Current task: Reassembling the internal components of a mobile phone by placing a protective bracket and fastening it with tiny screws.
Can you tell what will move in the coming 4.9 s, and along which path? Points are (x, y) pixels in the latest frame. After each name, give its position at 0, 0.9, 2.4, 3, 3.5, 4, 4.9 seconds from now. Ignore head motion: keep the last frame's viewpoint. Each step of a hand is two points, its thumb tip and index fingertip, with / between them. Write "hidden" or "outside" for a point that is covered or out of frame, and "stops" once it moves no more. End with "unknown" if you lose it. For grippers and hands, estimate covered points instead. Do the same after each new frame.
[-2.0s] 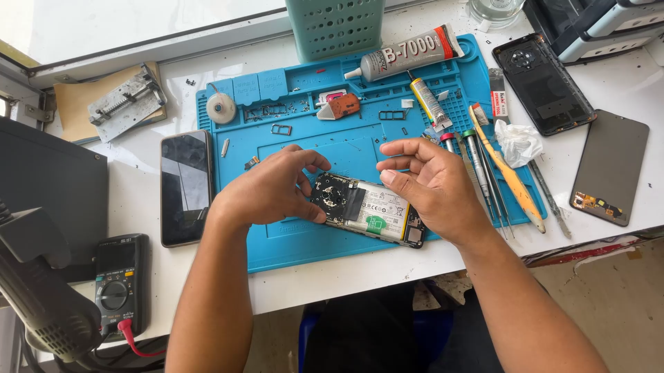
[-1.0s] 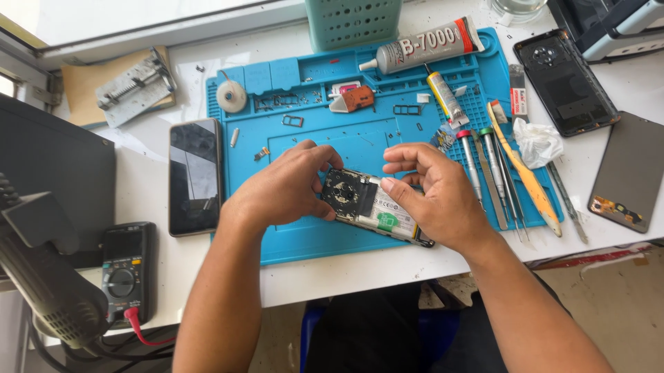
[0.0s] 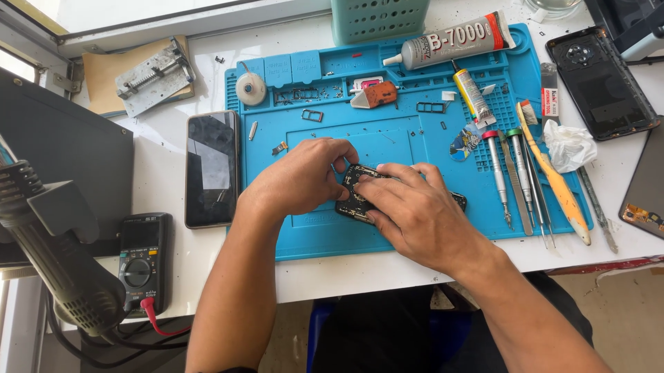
opened phone with exposed battery: (386, 198) (407, 202) (413, 208) stops
silver screwdriver with red cap: (499, 177) (499, 177) (503, 134) (483, 129) (417, 143) (353, 157) (341, 161)
left hand: (343, 196)/(350, 164) (347, 224)/(358, 162) (337, 107)/(344, 107) (342, 113)/(350, 112) (322, 98)/(334, 94) (272, 84)/(301, 68) (272, 87)/(303, 71)
right hand: (369, 211)/(356, 187) (445, 170)/(436, 156) (502, 138)/(523, 119) (486, 138)/(493, 139) (425, 162)/(409, 150) (357, 180)/(342, 158) (349, 185)/(328, 165)

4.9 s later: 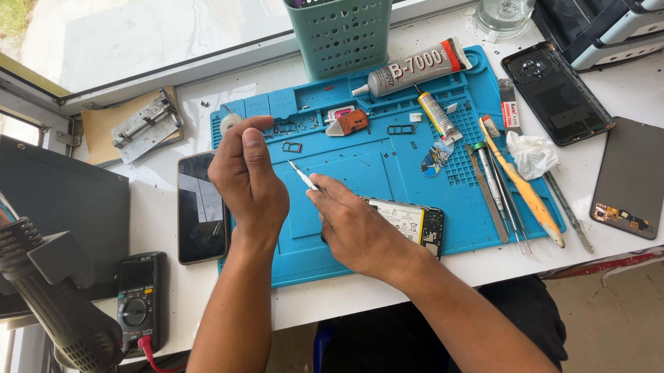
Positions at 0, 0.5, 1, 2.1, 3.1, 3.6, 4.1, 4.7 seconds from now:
silver screwdriver with red cap: (316, 190) (358, 170) (436, 162) (448, 158) (444, 158) (439, 159) (436, 159) (445, 156)
tiny screw: hidden (308, 154) (378, 171) (385, 175) (386, 172) (385, 174) (374, 174) (377, 167)
left hand: (242, 133)/(270, 115) (264, 130)/(289, 116) (375, 176)/(378, 165) (379, 172)/(386, 180) (377, 168)/(382, 174) (379, 172)/(382, 173) (360, 159)/(371, 164) (364, 163)/(378, 176)
right hand: (326, 211)/(307, 194) (374, 188)/(357, 171) (452, 159)/(456, 143) (458, 156)/(484, 127) (448, 157)/(472, 129) (444, 157)/(467, 130) (449, 153)/(468, 130) (459, 155)/(486, 131)

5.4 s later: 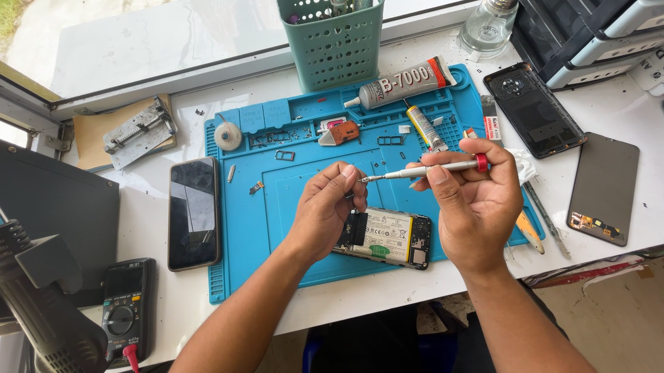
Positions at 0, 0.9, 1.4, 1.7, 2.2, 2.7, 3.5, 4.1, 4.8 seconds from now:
tiny screw: (361, 180) (364, 204) (365, 189) stops
left hand: (353, 170)/(357, 188) (361, 187)/(365, 200) (358, 182)/(361, 195) (360, 183)/(369, 190) (358, 179)/(361, 190) (358, 178)/(365, 193) (358, 180)/(365, 191) (357, 177)/(368, 191) (356, 176)/(363, 198)
right hand: (436, 170)/(463, 148) (431, 179)/(456, 143) (442, 172)/(473, 145) (444, 172)/(477, 147) (447, 171)/(481, 148) (445, 173)/(479, 148) stops

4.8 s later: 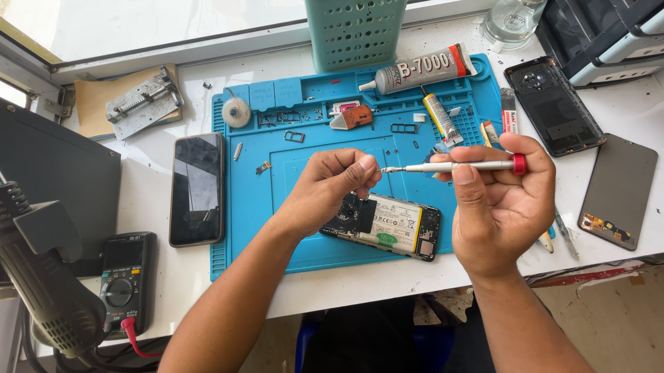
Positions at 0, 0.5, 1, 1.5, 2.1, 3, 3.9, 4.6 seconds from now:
silver screwdriver with red cap: (455, 167) (455, 172) (455, 171) (456, 171) (455, 169) (387, 214) (387, 212) (390, 206)
tiny screw: (382, 171) (383, 172) (382, 175) (383, 174) (382, 175) (353, 233) hidden hidden
left hand: (372, 160)/(377, 184) (374, 161)/(381, 184) (375, 162)/(382, 184) (375, 163)/(384, 184) (370, 158)/(388, 181) (341, 224)/(332, 203) stops
right hand: (465, 167)/(501, 140) (462, 172)/(501, 146) (463, 173)/(502, 146) (464, 172)/(505, 144) (463, 169)/(501, 140) (387, 219)/(393, 178) (387, 216)/(394, 176) (389, 210)/(400, 169)

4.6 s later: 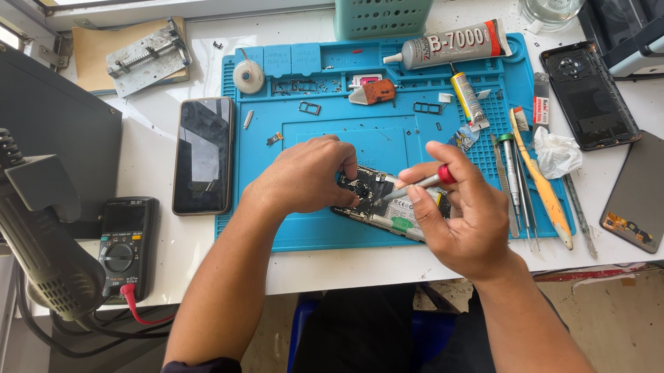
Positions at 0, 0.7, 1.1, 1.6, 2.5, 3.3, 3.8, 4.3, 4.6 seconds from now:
silver screwdriver with red cap: (415, 188) (413, 183) (408, 184) (383, 183) (378, 172) (399, 174) (398, 171) (403, 170) (404, 171)
left hand: (354, 205)/(349, 179) (354, 206)/(349, 181) (354, 206)/(350, 180) (353, 205)/(350, 181) (355, 205)/(350, 184) (356, 205)/(340, 189) (347, 226)/(365, 162) (364, 218)/(364, 164) (368, 210)/(366, 160)
right hand: (413, 191)/(430, 148) (414, 185)/(432, 145) (409, 189)/(423, 147) (384, 191)/(386, 144) (380, 185)/(364, 142) (375, 187)/(397, 152) (391, 186)/(394, 142) (402, 179)/(405, 136) (389, 186)/(405, 146)

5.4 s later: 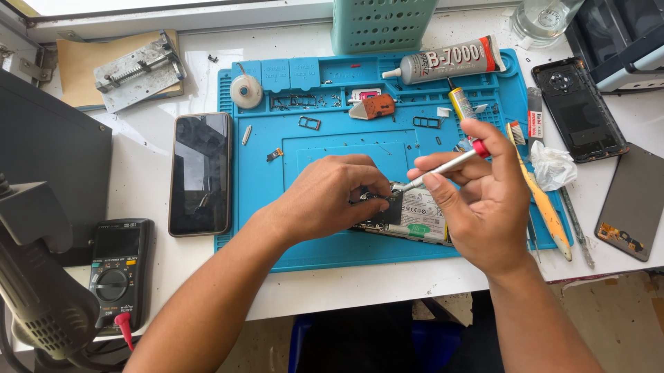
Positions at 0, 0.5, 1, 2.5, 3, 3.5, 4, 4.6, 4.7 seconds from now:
silver screwdriver with red cap: (444, 169) (456, 162) (456, 162) (471, 160) (469, 166) (464, 181) (468, 179) (473, 174) (474, 174)
left hand: (385, 205)/(386, 199) (393, 195)/(393, 192) (389, 191)/(395, 194) (389, 180)/(393, 194) (388, 176)/(389, 195) stops
right hand: (428, 178)/(460, 129) (445, 164)/(487, 116) (449, 162)/(487, 114) (471, 157)/(518, 112) (463, 166)/(516, 127) (454, 186)/(516, 151) (459, 181)/(523, 147) (468, 174)/(535, 140) (468, 175)/(535, 141)

